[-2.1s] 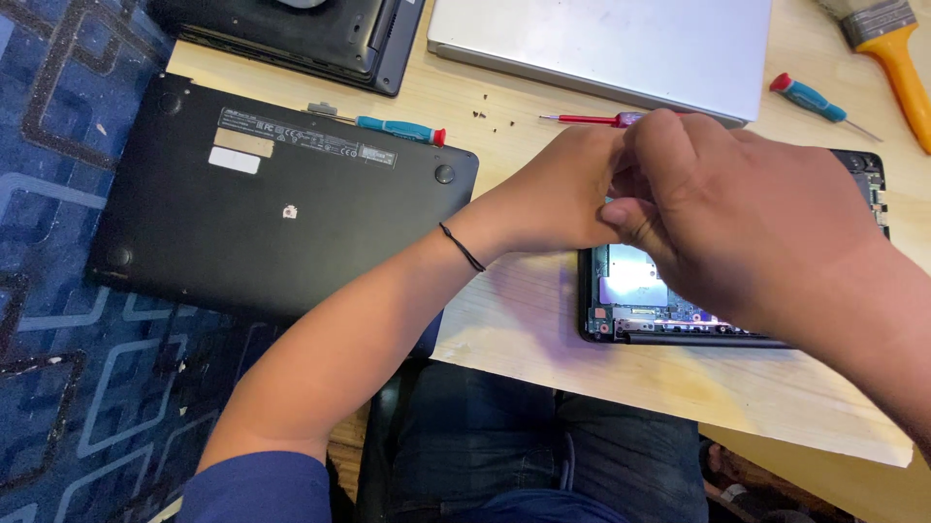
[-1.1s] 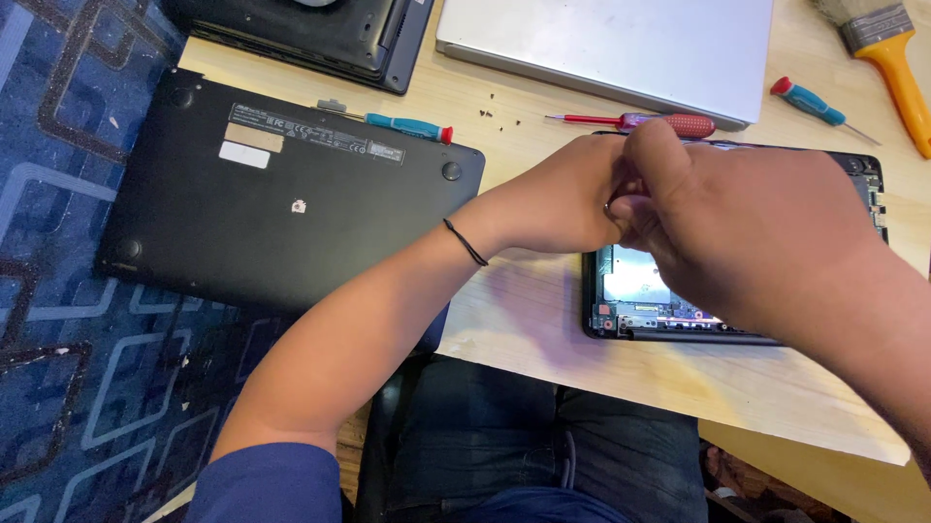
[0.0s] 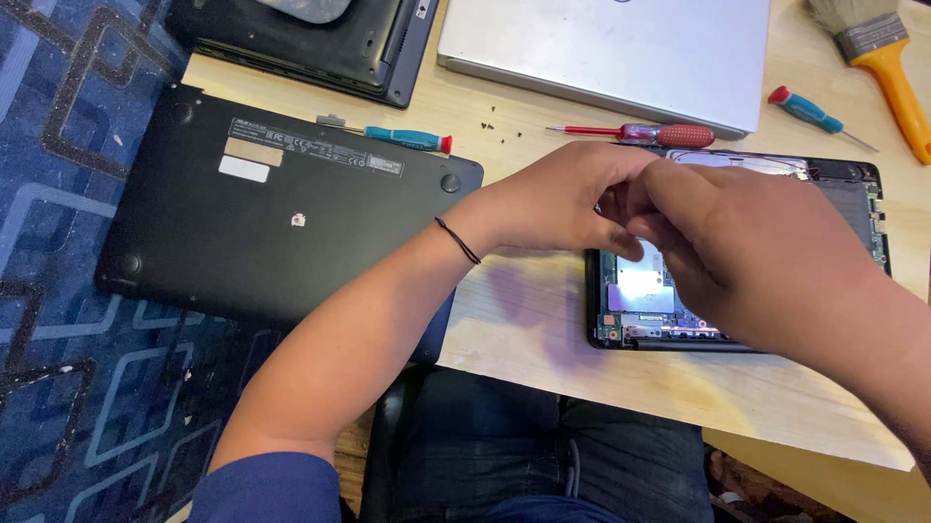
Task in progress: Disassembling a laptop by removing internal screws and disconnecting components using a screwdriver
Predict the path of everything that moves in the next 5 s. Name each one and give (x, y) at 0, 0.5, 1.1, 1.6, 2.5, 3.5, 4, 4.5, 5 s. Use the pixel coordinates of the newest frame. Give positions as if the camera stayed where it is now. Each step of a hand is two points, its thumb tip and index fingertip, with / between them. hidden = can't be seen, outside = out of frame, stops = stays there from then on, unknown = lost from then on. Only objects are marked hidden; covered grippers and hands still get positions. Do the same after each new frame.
teal precision screwdriver with red cap: hidden (741, 238) (792, 277) (830, 297) (831, 302) (830, 316) (743, 176) (716, 153) (695, 132)
left hand: (636, 256)/(656, 217) (592, 228)/(594, 240) (589, 242)/(594, 232) (594, 245)/(595, 247) (585, 248)/(586, 237) (473, 112)/(475, 121) (556, 116)/(572, 117) (596, 171)/(608, 148) (592, 171)/(612, 145)
right hand: (666, 232)/(662, 221) (763, 241)/(749, 242) (830, 284)/(827, 281) (856, 311)/(851, 305) (848, 317)/(841, 314) (842, 328)/(838, 324) (724, 177)/(724, 167) (711, 164)/(692, 151) (649, 128)/(681, 120)

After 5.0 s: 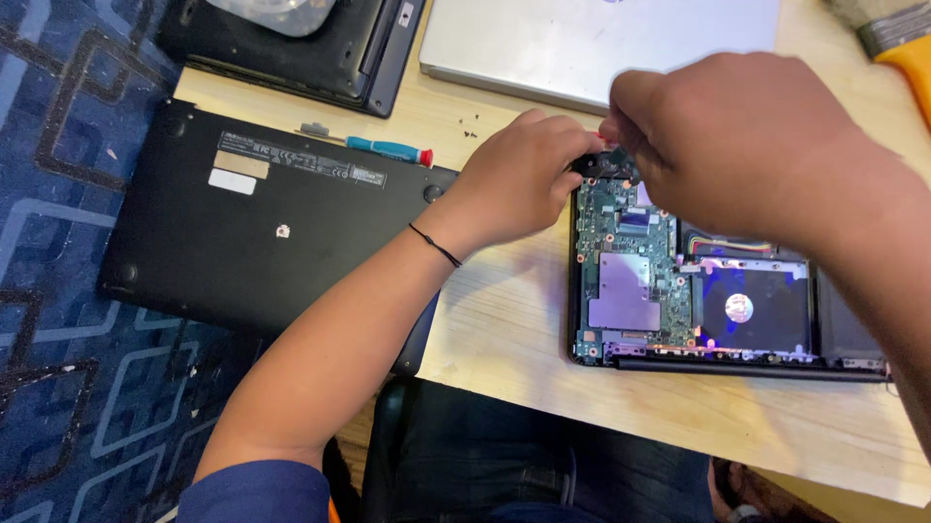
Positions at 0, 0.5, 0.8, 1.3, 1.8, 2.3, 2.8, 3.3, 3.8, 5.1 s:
teal precision screwdriver with red cap: (661, 152) (618, 114) (613, 31) (541, 182) (528, 192) (517, 153) (488, 168) stops
red tester screwdriver: (631, 138) (631, 138) (631, 138) (628, 140) (661, 130) (818, 82) (694, 165) (691, 186) (667, 194) (622, 198)
left hand: (575, 178)/(597, 150) (622, 176)/(640, 136) (597, 103)/(590, 69) (521, 196)/(533, 169) (530, 202)/(539, 179) (551, 194)/(555, 171) (576, 206)/(599, 164) (570, 210)/(575, 191) (571, 206)/(575, 198) (589, 199)/(612, 185)
right hand: (625, 136)/(661, 126) (671, 128)/(648, 82) (691, 124)/(691, 100) (672, 158)/(657, 113) (684, 153)/(694, 129) (890, 63)/(868, 66) (724, 174)/(705, 162) (692, 183)/(713, 180) (680, 187)/(686, 184) (676, 193)/(691, 195)

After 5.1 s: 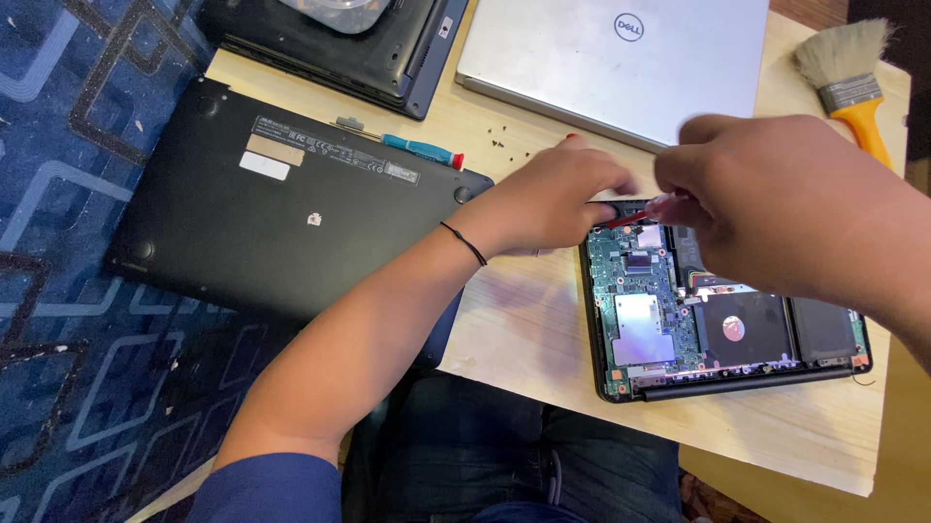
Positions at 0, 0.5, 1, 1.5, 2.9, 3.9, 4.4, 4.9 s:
red tester screwdriver: (655, 211) (655, 203) (646, 204) hidden (735, 165) (685, 177) stops
green laptop motherboard: (643, 308) (643, 308) (643, 308) (643, 308) (643, 308) (643, 308) (668, 308) (680, 308)
left hand: (612, 213)/(632, 201) (660, 227)/(651, 201) (671, 236)/(678, 190) (678, 217)/(660, 216) (619, 184)/(624, 179) (481, 113)/(497, 124) (588, 268)/(634, 202) (599, 270)/(638, 217)
right hand: (700, 210)/(712, 212) (684, 183)/(718, 179) (695, 215)/(674, 196) (734, 226)/(656, 195) (779, 144)/(808, 151) (793, 274)/(792, 251) (694, 352)/(717, 319) (742, 334)/(752, 300)

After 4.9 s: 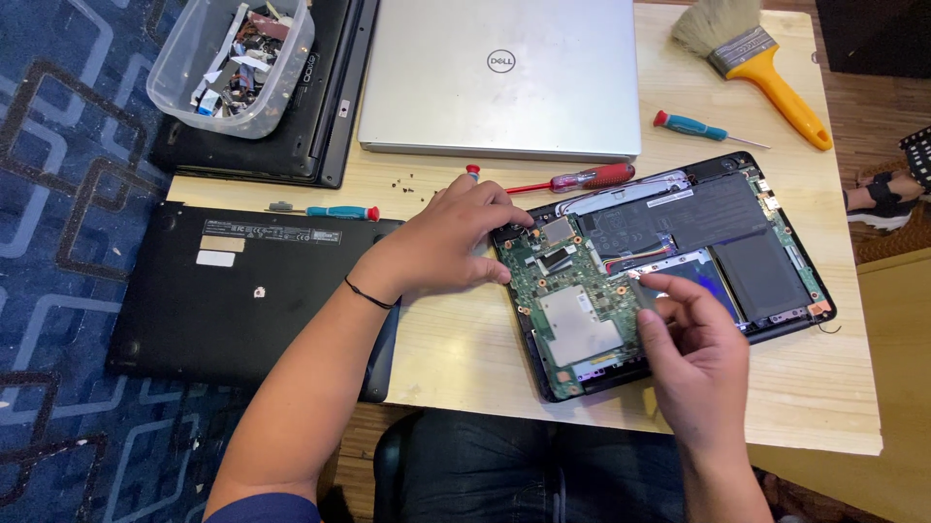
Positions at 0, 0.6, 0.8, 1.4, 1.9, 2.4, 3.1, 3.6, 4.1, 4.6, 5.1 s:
teal precision screwdriver with red cap: (468, 192) (468, 192) (468, 192) (468, 192) (468, 192) (468, 192) (480, 212) (498, 208) (593, 259) (671, 316) (658, 310)
opened black laptop chassis: (662, 275) (662, 275) (662, 275) (662, 275) (662, 275) (662, 275) (654, 274) (648, 283) (632, 307) (624, 307) (624, 307)
green laptop motherboard: (572, 302) (597, 309) (601, 310) (551, 201) (453, 107) stops
left hand: (507, 283)/(530, 227) (529, 251)/(551, 220) (498, 242)/(554, 224) (468, 165)/(477, 131) (387, 121)/(391, 100) (395, 134)/(398, 106) (473, 218)/(480, 181) (493, 217)/(519, 169) (580, 282)/(607, 235) (575, 326)/(583, 310) (571, 309)/(572, 310)
right hand: (642, 314)/(644, 279) (682, 313)/(686, 287) (685, 312)/(689, 292) (688, 297)/(691, 255) (670, 308)/(664, 294) (688, 317)/(670, 318) (745, 318)/(783, 266) (729, 334)/(760, 278) (755, 342)/(777, 310) (698, 315)/(696, 316) (678, 311)/(682, 316)

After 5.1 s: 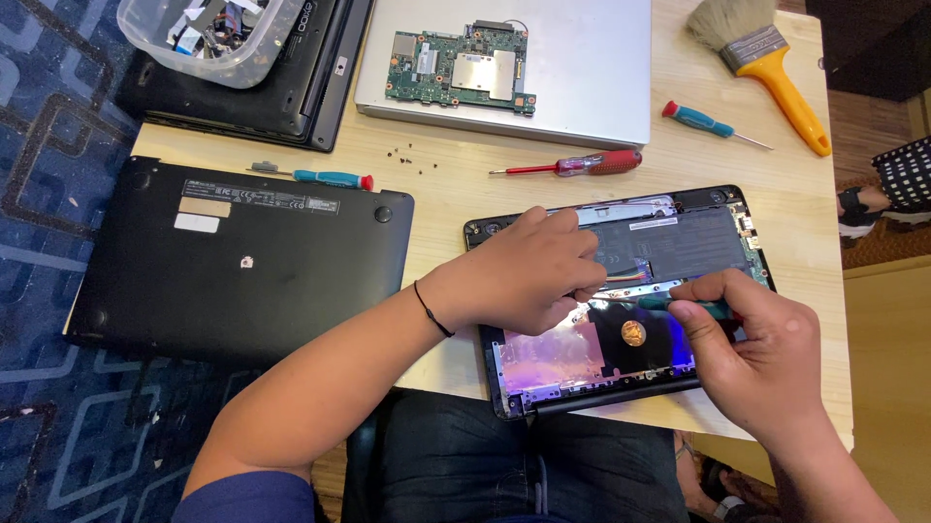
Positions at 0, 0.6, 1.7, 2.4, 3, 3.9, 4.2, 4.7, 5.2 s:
teal precision screwdriver with red cap: (662, 302) (628, 300) hidden hidden hidden (789, 354) (824, 355) (841, 375) (838, 377)
left hand: (571, 296)/(573, 297) (572, 301)/(571, 287) (636, 306)/(625, 279) (635, 308)/(624, 284) (639, 303)/(636, 295) (573, 302)/(578, 289) (577, 296)/(577, 291) (587, 298)/(585, 303) (572, 259)/(576, 256)
right hand: (682, 304)/(685, 310) (637, 306)/(669, 305) (611, 300)/(637, 280) (631, 280)/(672, 270) (640, 293)/(665, 279) (855, 354)/(824, 346) (898, 357)/(862, 349) outside/(881, 378) (927, 393)/(877, 377)

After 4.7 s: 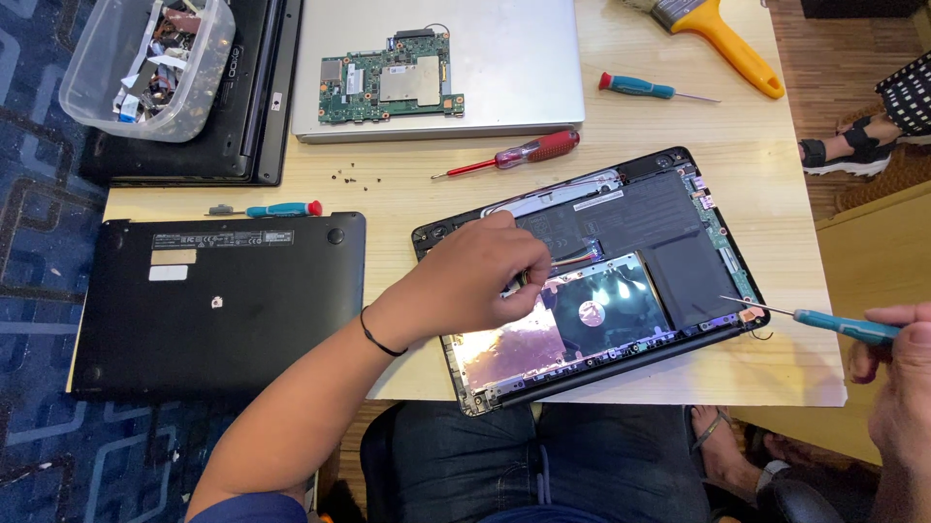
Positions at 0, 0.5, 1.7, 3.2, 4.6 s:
teal precision screwdriver with red cap: (826, 323) (820, 325) (605, 331) (598, 326) (818, 316)
left hand: (531, 286)/(527, 292) (507, 250)/(508, 247) (509, 261)/(530, 259) (520, 285)/(526, 268) (372, 203)/(377, 200)
right hand: (921, 328)/(872, 319) (913, 329)/(865, 319) (635, 361)/(621, 333) (621, 343)/(606, 323) (852, 333)/(844, 312)

